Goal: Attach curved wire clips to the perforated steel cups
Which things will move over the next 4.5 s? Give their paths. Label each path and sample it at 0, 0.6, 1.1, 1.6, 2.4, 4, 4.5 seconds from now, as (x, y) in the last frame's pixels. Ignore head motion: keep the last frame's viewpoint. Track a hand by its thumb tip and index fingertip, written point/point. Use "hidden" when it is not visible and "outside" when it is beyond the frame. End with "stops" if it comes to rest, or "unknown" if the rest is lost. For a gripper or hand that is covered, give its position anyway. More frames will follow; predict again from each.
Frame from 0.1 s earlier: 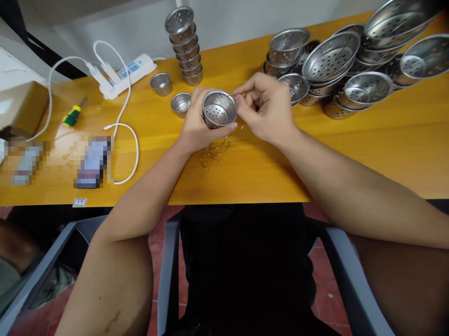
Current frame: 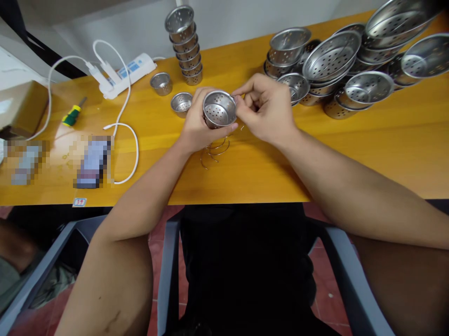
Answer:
curved wire clip: (238, 99) (239, 97) (239, 97) (241, 96) (238, 98) (228, 119) (226, 120)
left hand: (230, 131)/(219, 95) (230, 129)/(220, 89) (227, 134)/(212, 90) (232, 129)/(223, 96) (229, 136)/(220, 98) (234, 127)/(227, 115) (233, 135)/(228, 110)
right hand: (218, 103)/(234, 104) (219, 101)/(236, 102) (219, 100)/(237, 102) (219, 98)/(237, 99) (218, 102)/(237, 103) (224, 128)/(229, 120) (221, 124)/(234, 117)

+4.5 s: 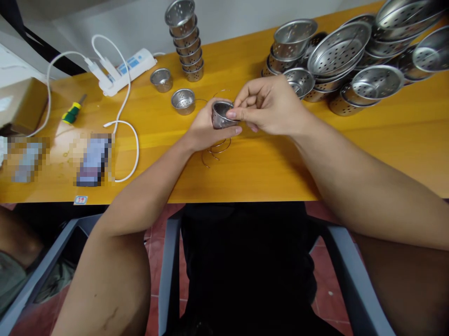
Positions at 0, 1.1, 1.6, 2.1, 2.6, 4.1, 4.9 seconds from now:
perforated steel cup: (224, 114) (217, 102) (216, 101) (217, 102) (219, 101) (295, 20) (300, 17)
curved wire clip: (227, 117) (223, 108) hidden hidden hidden hidden hidden
left hand: (235, 133)/(230, 106) (237, 119)/(221, 78) (231, 120)/(213, 80) (228, 127)/(216, 86) (226, 130)/(218, 86) (211, 93)/(196, 68) (198, 104)/(184, 81)
right hand: (223, 120)/(236, 114) (218, 120)/(220, 115) (213, 130)/(212, 113) (213, 130)/(210, 113) (215, 128)/(213, 117) (290, 60)/(289, 30) (267, 65)/(255, 48)

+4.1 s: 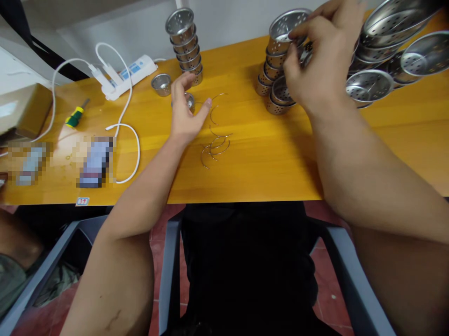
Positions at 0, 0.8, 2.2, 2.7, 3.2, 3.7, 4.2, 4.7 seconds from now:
perforated steel cup: (187, 103) (185, 102) (232, 109) (233, 109) (230, 110) (230, 110) (230, 111) (226, 112)
curved wire clip: hidden hidden hidden hidden (213, 135) (217, 140) (219, 127) (223, 106)
left hand: (210, 97)/(196, 74) (197, 107)/(183, 85) (201, 123)/(207, 115) (200, 133)/(208, 125) (206, 130)/(208, 135) (209, 143)/(214, 146) (217, 130)/(217, 132) (220, 102)/(218, 96)
right hand: (286, 65)/(283, 38) (262, 71)/(251, 56) (228, 121)/(238, 116) (226, 123)/(237, 116) (225, 122)/(234, 119) (226, 121)/(234, 117) (226, 123)/(233, 118) (218, 116)/(226, 115)

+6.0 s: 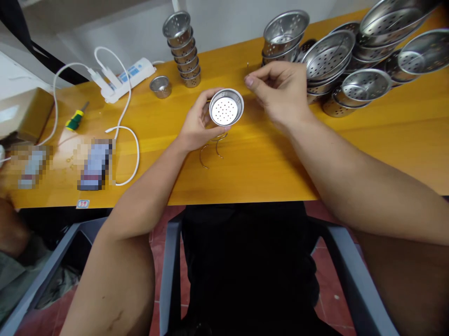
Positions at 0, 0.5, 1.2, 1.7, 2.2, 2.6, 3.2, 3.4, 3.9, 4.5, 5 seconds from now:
perforated steel cup: (226, 108) (224, 108) (225, 110) (225, 111) (226, 113) (221, 116) (221, 113) (222, 114) (221, 113) (215, 104) (217, 105)
curved wire clip: (248, 79) (254, 78) (236, 99) (235, 99) (233, 103) (230, 114) (229, 115) (229, 115) (228, 117) hidden hidden
left hand: (227, 126)/(224, 90) (234, 124)/(227, 94) (228, 132)/(221, 99) (227, 135)/(222, 99) (238, 135)/(227, 101) (231, 122)/(226, 115) (228, 134)/(225, 111) (228, 134)/(225, 110) (226, 134)/(225, 108) (219, 127)/(213, 91) (218, 133)/(214, 93)
right hand: (239, 75)/(246, 82) (241, 72)/(251, 72) (219, 108)/(231, 106) (223, 106)/(231, 108) (221, 109)/(229, 105) (222, 115)/(228, 112) (221, 120)/(236, 111) (220, 122)/(237, 111) (221, 121)/(234, 115) (221, 113)/(225, 100) (222, 127)/(217, 117)

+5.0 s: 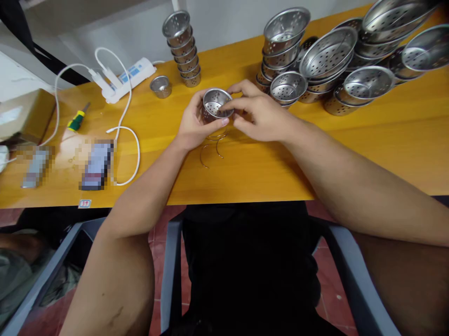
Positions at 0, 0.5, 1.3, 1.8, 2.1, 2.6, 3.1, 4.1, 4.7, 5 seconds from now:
perforated steel cup: (217, 105) (215, 107) (241, 88) (286, 82) (289, 80) (299, 73) stops
perforated steel cup: (161, 87) (161, 87) (161, 87) (161, 87) (161, 87) (161, 87) (170, 92) (235, 103) (234, 109) (232, 111)
curved wire clip: hidden hidden hidden hidden hidden hidden hidden (214, 135) (221, 127) (216, 96)
left hand: (218, 132)/(214, 93) (219, 130)/(216, 95) (222, 124)/(216, 92) (220, 115)/(218, 94) (220, 113)/(215, 94) (183, 91)/(172, 81) (180, 109)/(166, 105) (212, 141)/(214, 135) (213, 132)/(218, 132) (214, 101)/(214, 101)
right hand: (222, 126)/(217, 117) (217, 130)/(210, 116) (254, 108)/(251, 104) (297, 100)/(295, 99) (287, 99)/(290, 92) (236, 113)/(240, 108) (231, 122)/(237, 118) (240, 118)/(234, 118) (234, 120)/(233, 121) (232, 119)/(231, 118)

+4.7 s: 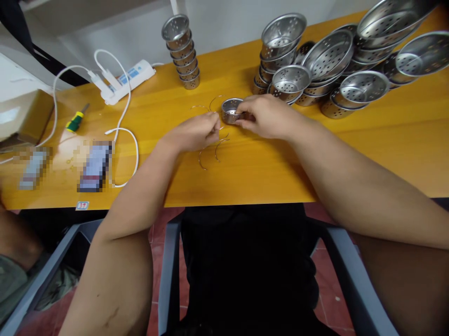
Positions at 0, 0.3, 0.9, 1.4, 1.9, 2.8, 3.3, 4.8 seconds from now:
perforated steel cup: (232, 111) (230, 113) (230, 113) (231, 112) (227, 105) (218, 100) (219, 101) (222, 103)
curved wire clip: (220, 129) (214, 99) (229, 100) (241, 95) (244, 95) (245, 84) (241, 89) (240, 92)
left hand: (211, 134)/(217, 134) (212, 103)/(212, 104) (223, 105)/(224, 92) (235, 128)/(228, 103) (224, 124)/(225, 106) (216, 117)/(215, 75) (219, 120)/(215, 86) (220, 126)/(221, 91)
right hand: (233, 122)/(231, 123) (231, 122)/(229, 120) (220, 105)/(224, 104) (227, 104)/(235, 99) (226, 93)/(238, 98) (227, 89)/(245, 87) (232, 84)/(237, 91) (238, 90)/(235, 89)

